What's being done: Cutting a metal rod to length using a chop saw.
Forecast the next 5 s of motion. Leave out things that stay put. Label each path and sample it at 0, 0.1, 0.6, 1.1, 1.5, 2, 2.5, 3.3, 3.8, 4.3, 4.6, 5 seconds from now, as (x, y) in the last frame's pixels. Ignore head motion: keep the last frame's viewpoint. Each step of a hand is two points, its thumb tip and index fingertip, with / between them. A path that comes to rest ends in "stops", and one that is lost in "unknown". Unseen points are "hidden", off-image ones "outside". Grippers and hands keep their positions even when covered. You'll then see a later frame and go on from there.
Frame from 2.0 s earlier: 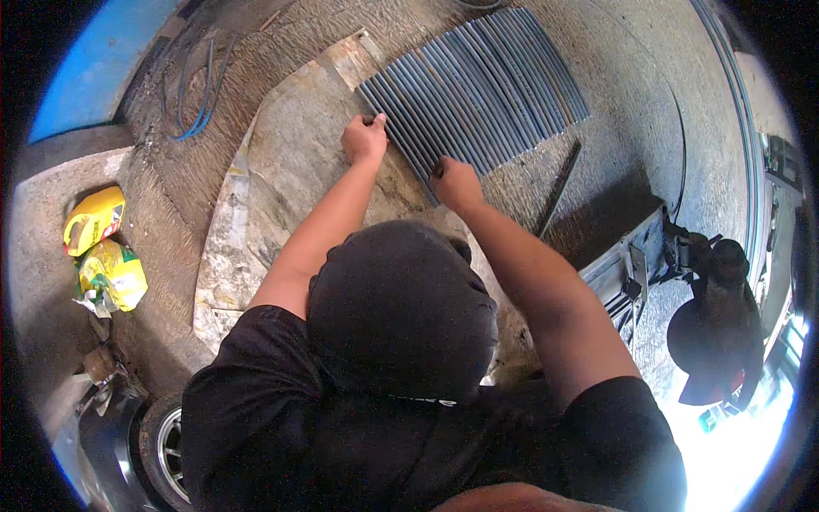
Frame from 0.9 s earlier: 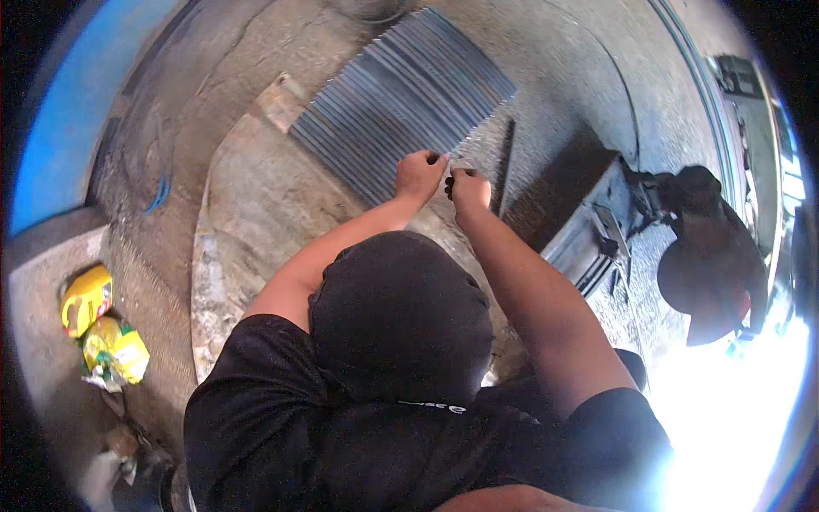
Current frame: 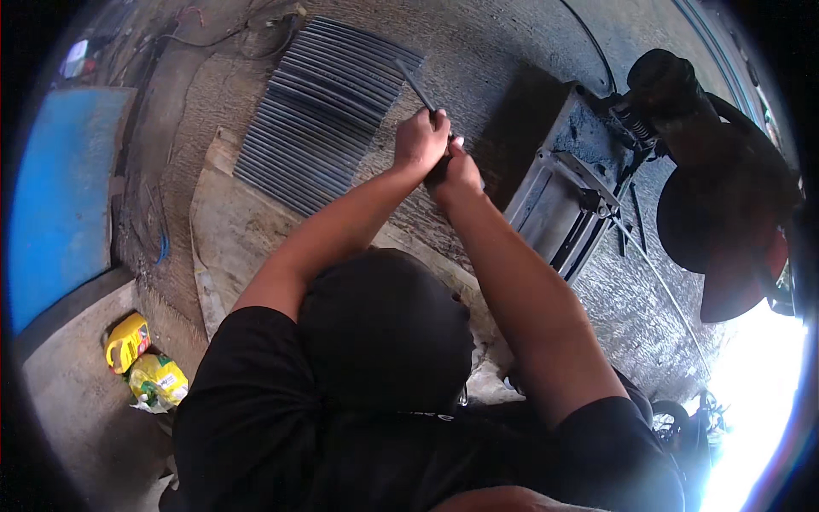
short metal rod: (429, 109) (436, 106) (603, 86) (552, 166) (560, 150) (552, 147) (560, 143) (522, 148) (571, 186) (600, 227) (605, 218) (602, 215)
left hand: (446, 117)/(433, 129) (440, 93)/(430, 109) (585, 39)/(575, 74) (551, 150)/(537, 161) (546, 124)/(534, 141) (537, 121)/(530, 143) (560, 130)/(553, 148) (523, 135)/(505, 150) (570, 189)/(560, 184) (610, 233)/(597, 235) (609, 214)/(602, 229) (604, 206)/(600, 218)
right hand: (456, 141)/(436, 144) (471, 120)/(458, 127) (633, 111)/(615, 108) (570, 157)/(560, 155) (570, 159)/(557, 160) (561, 163)/(546, 171) (548, 175)/(535, 180) (548, 181)/(539, 188) (580, 196)/(569, 195) (614, 236)/(604, 239) (622, 230)/(612, 230) (628, 229)/(615, 234)

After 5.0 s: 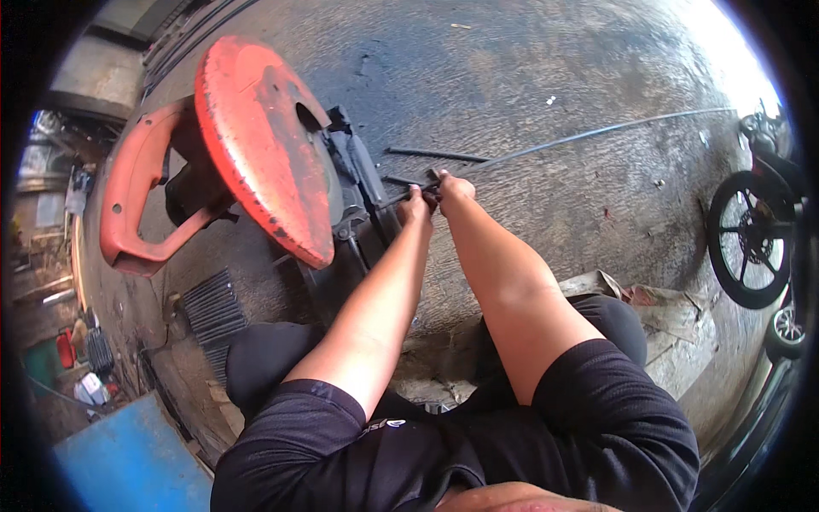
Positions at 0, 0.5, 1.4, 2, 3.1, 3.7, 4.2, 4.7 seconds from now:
short metal rod: (412, 193) (409, 197) (350, 222) (355, 204) (364, 209) (351, 215) (358, 212) (358, 210)
long thin metal rod: (544, 146) (530, 149) (496, 170) (496, 154) (512, 150) stops
left hand: (411, 183)/(421, 193) (422, 187)/(433, 192) (323, 225)/(334, 232) (317, 226)/(321, 230) (305, 247)/(311, 252) (300, 245)/(308, 254) (294, 246)/(304, 248) (303, 240)/(310, 248)
right hand: (441, 169)/(443, 185) (449, 171)/(447, 184) (392, 193)/(392, 199) (400, 173)/(410, 179) (428, 175)/(436, 181) (409, 180)/(413, 182) (420, 183)/(424, 182) (418, 181)/(423, 183)

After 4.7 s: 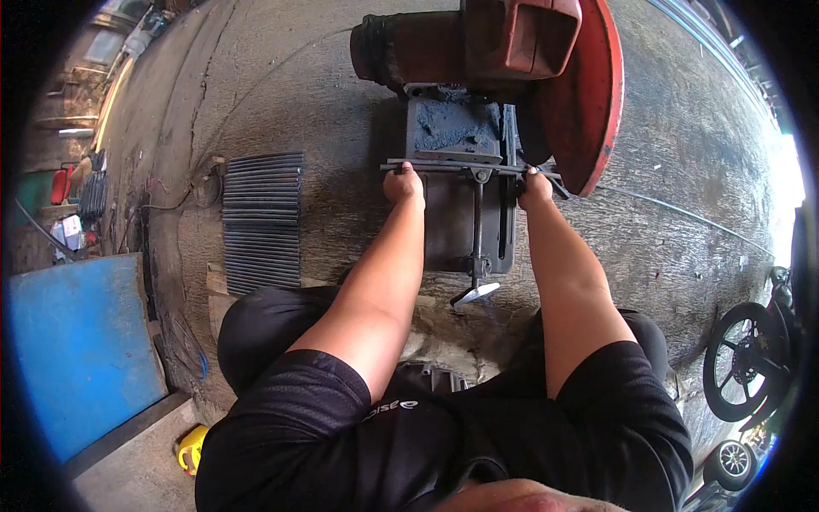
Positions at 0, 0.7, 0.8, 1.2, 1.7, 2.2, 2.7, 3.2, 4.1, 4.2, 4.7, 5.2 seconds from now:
short metal rod: (463, 164) (462, 165) (462, 165) (457, 165) (449, 166) (441, 164) stops
left hand: (403, 163)/(404, 174) (410, 161)/(415, 171) (408, 160)/(416, 172) (403, 161)/(408, 168) (394, 161)/(399, 167) (386, 161)/(393, 166) stops
right hand: (524, 168)/(523, 172) (526, 167)/(522, 173) (532, 166)/(524, 172) (534, 168)/(530, 173) (528, 168)/(521, 176) (502, 175)/(496, 174) (516, 167)/(516, 174) (507, 169)/(514, 176) (515, 164)/(517, 173) (517, 164)/(518, 174) stops

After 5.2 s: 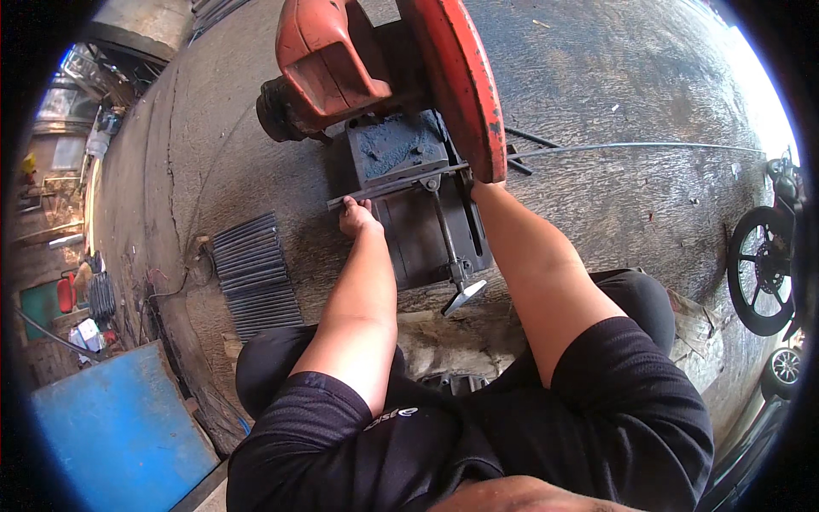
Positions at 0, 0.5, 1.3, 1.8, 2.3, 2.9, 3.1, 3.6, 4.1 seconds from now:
long thin metal rod: (557, 150) (590, 147) (586, 146) (574, 148) (574, 148) (573, 144) (576, 145) (589, 147) (579, 146)
red chop saw: (384, 84) (389, 92) (399, 186) (410, 193) (409, 192) (412, 192) (411, 195) (399, 211) (371, 217)
left hand: (344, 197)/(354, 198) (346, 193)/(358, 196) (350, 194)/(354, 196) (360, 200)/(354, 198) (359, 196)/(355, 196) (361, 198)/(355, 201) (363, 196)/(355, 198) (348, 191)/(350, 189) (354, 203)/(358, 195)
right hand: (477, 156)/(482, 164) (511, 128)/(508, 138) (481, 242)/(511, 207) (481, 259)/(508, 236) (483, 258)/(509, 231) (482, 259)/(505, 228) (480, 261)/(505, 227) (453, 132)/(498, 81) (471, 176)/(500, 128)

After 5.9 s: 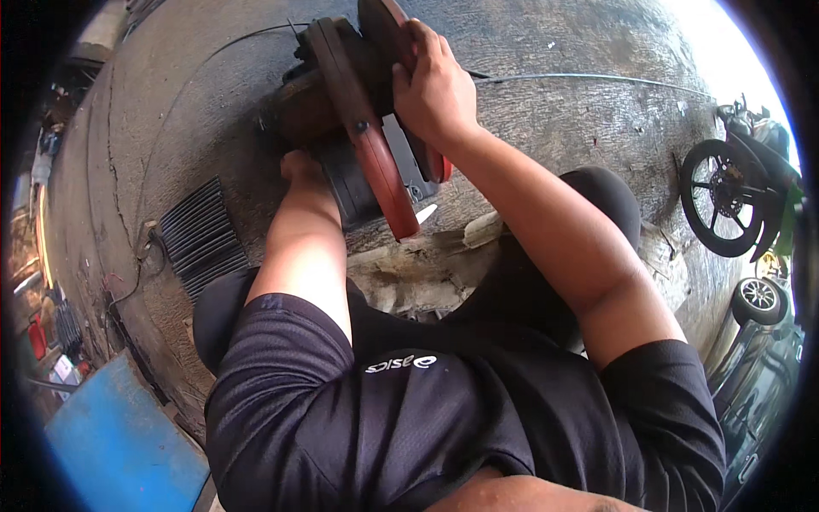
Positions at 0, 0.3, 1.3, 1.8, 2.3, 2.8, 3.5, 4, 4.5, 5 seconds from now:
short metal rod: (320, 138) (309, 132) (304, 141) (312, 136) stops
red chop saw: (358, 109) (352, 99) stops
left hand: (311, 159)/(302, 159) (287, 149)/(293, 149) (281, 147)/(295, 147) (286, 145)/(295, 148) (283, 146)/(293, 148) (283, 147)/(293, 146) (284, 146)/(293, 153) (285, 145)/(295, 153) (285, 144)/(292, 145) (279, 150)/(290, 148)
right hand: (398, 68)/(417, 25) (399, 36)/(407, 4) (399, 38)/(414, 1) (397, 38)/(411, 1) (398, 39)/(411, 1) (391, 38)/outside (402, 41)/(412, 2) (390, 38)/outside stops

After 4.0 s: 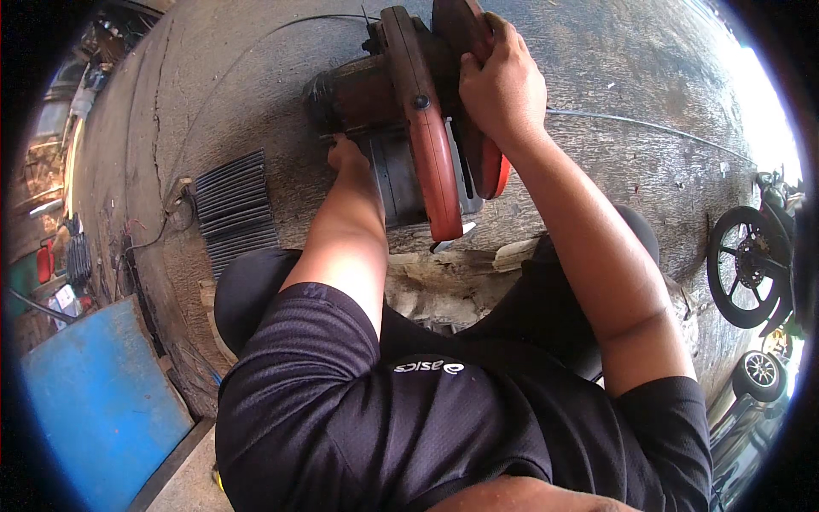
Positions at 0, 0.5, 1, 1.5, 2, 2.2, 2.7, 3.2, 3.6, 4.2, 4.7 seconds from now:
left hand: (336, 132)/(344, 142) (337, 131)/(343, 134) (329, 136)/(340, 136) (332, 132)/(337, 131) (337, 132)/(340, 136) (338, 134)/(341, 137) (336, 135)/(339, 137) (353, 144)/(340, 142) (337, 133)/(339, 136) (346, 133)/(345, 133) (337, 137)/(339, 134)

